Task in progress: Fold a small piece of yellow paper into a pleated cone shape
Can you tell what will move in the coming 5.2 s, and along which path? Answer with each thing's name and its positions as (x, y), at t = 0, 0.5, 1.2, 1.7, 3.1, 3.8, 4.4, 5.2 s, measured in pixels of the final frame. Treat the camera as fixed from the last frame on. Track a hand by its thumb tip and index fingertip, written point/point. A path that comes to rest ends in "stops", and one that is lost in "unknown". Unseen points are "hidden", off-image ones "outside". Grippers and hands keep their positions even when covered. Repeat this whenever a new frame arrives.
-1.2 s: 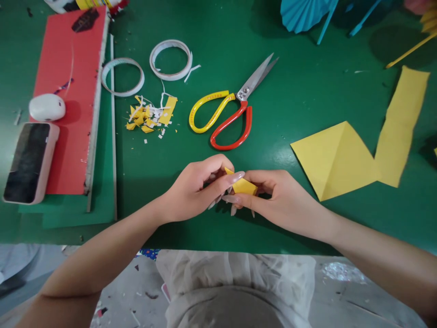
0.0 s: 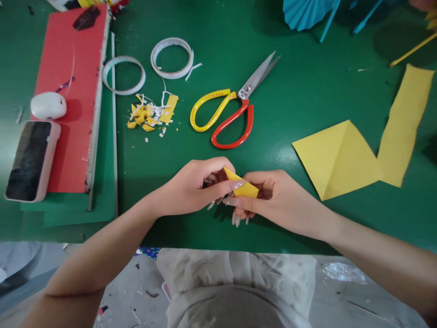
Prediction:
small folded yellow paper: (242, 186) (240, 180) (240, 179) (242, 180) (252, 154) (248, 156) (253, 152) (248, 166)
left hand: (241, 187)/(231, 188) (240, 185)/(227, 183) (246, 181)/(229, 186) (237, 172)/(215, 198) (223, 158)/(252, 144) (229, 165)/(255, 151) (229, 162)/(249, 134) (238, 167)/(245, 155)
right hand: (225, 203)/(231, 204) (228, 197)/(235, 202) (226, 198)/(234, 201) (229, 198)/(235, 197) (254, 158)/(249, 173) (257, 155)/(258, 179) (257, 149)/(256, 175) (248, 155)/(256, 187)

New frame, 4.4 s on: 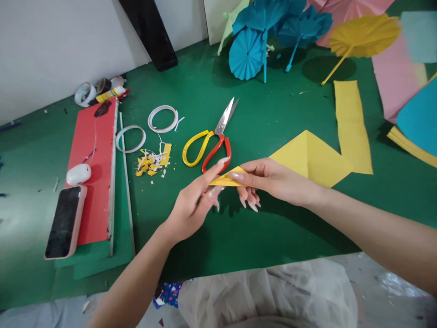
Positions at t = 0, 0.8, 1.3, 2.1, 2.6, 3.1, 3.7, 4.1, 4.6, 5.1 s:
small folded yellow paper: (231, 178) (232, 188) (232, 190) (232, 192) (233, 193) (232, 194) (229, 196) (228, 203) (228, 217) (227, 211)
left hand: (216, 188)/(226, 164) (226, 190)/(230, 178) (227, 192)/(230, 177) (231, 191)/(224, 201) (232, 194)/(222, 204) (230, 194)/(221, 204) (226, 189)/(222, 201) (229, 202)/(222, 211) (230, 205)/(226, 220) (231, 205)/(225, 215)
right hand: (229, 177)/(239, 194) (226, 182)/(243, 204) (226, 190)/(234, 201) (227, 209)/(232, 208) (229, 212)/(235, 211) (231, 206)/(233, 212) (227, 198)/(234, 213) (230, 208)/(235, 218) (233, 220)/(241, 231) (230, 211)/(240, 225)

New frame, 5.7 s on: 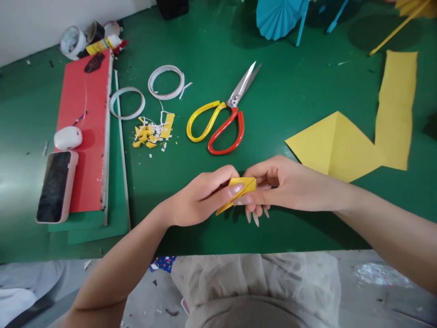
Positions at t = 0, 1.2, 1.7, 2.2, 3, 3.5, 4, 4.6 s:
small folded yellow paper: (238, 191) (245, 165) (244, 165) (243, 172) (240, 184) (243, 160) (248, 169) (240, 173)
left hand: (241, 187)/(230, 197) (238, 163)/(228, 184) (236, 165)/(231, 182) (242, 175)/(237, 186) (239, 191)/(240, 189) (231, 166)/(235, 164) (240, 166)/(230, 178) (242, 176)/(229, 174)
right hand: (236, 210)/(242, 206) (235, 164)/(251, 184) (239, 160)/(255, 186) (237, 167)/(249, 188) (237, 176)/(255, 192) (239, 162)/(247, 179) (238, 166)/(249, 182) (231, 184)/(235, 190)

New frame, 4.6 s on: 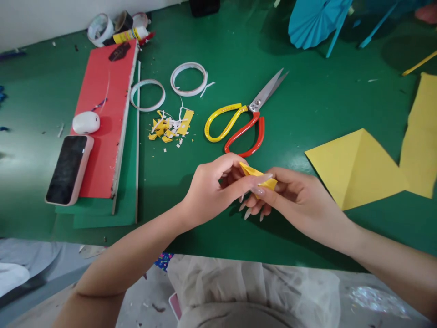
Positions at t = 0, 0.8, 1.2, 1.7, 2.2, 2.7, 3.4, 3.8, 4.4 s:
small folded yellow paper: (260, 179) (256, 182) (256, 183) (255, 182) (251, 178) (251, 185) (230, 179) (228, 184) (227, 183)
left hand: (262, 182)/(249, 178) (246, 160)/(245, 183) (263, 176)/(241, 178) (252, 167)/(241, 177) (239, 153)/(237, 173) (244, 165)/(232, 175) (227, 157)/(213, 169) (225, 163)/(213, 173) (225, 156)/(207, 167)
right hand: (250, 189)/(252, 195) (248, 194)/(256, 205) (248, 191)/(250, 200) (247, 190)/(252, 199) (244, 189)/(252, 197) (238, 188)/(235, 188) (219, 193)/(218, 182) (212, 184)/(228, 179) (212, 191)/(231, 189)

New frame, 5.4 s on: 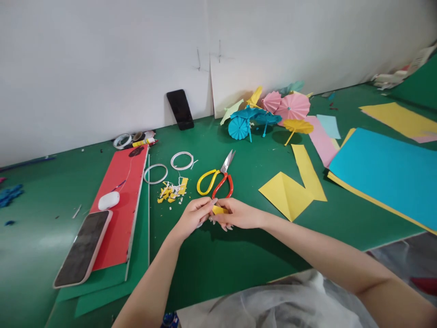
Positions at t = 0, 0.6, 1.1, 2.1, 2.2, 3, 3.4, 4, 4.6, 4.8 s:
small folded yellow paper: (218, 210) (218, 208) (219, 207) (219, 208) (220, 209) (221, 214) (225, 220) (229, 224) (217, 210) (217, 208)
left hand: (217, 201)/(208, 216) (209, 195)/(210, 210) (212, 197)/(207, 208) (215, 197)/(210, 206) (217, 201)/(210, 208) (218, 203)/(209, 215) (220, 207)/(210, 220) (223, 210)/(212, 223) (215, 201)/(205, 213) (214, 199)/(205, 211)
right hand: (208, 222)/(216, 218) (208, 219)/(220, 216) (209, 220)/(220, 214) (208, 220)/(218, 216) (208, 220)/(216, 216) (209, 222)/(214, 219) (213, 219)/(223, 218) (216, 225)/(225, 221) (212, 224)/(217, 221) (209, 219)/(217, 216)

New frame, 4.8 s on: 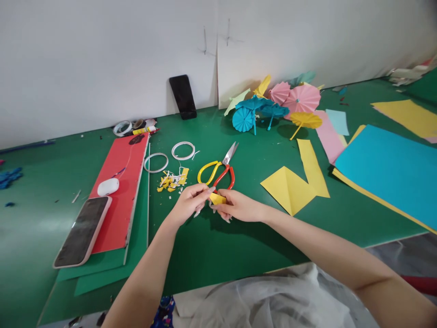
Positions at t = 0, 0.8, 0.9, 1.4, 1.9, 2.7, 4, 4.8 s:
small folded yellow paper: (217, 199) (216, 197) (218, 200) (219, 199) (220, 199) (223, 201) (219, 203) (225, 217)
left hand: (214, 190)/(204, 201) (217, 191)/(207, 206) (218, 192)/(207, 207) (217, 192)/(204, 206) (215, 190)/(211, 209) (219, 195)/(210, 211) (213, 189)/(205, 206) (226, 201)/(213, 216)
right hand: (208, 209)/(217, 207) (211, 216)/(211, 212) (210, 210)/(214, 210) (209, 213)/(217, 212) (209, 210)/(219, 212) (208, 207)/(219, 205) (209, 202)/(221, 207) (222, 217)/(232, 228)

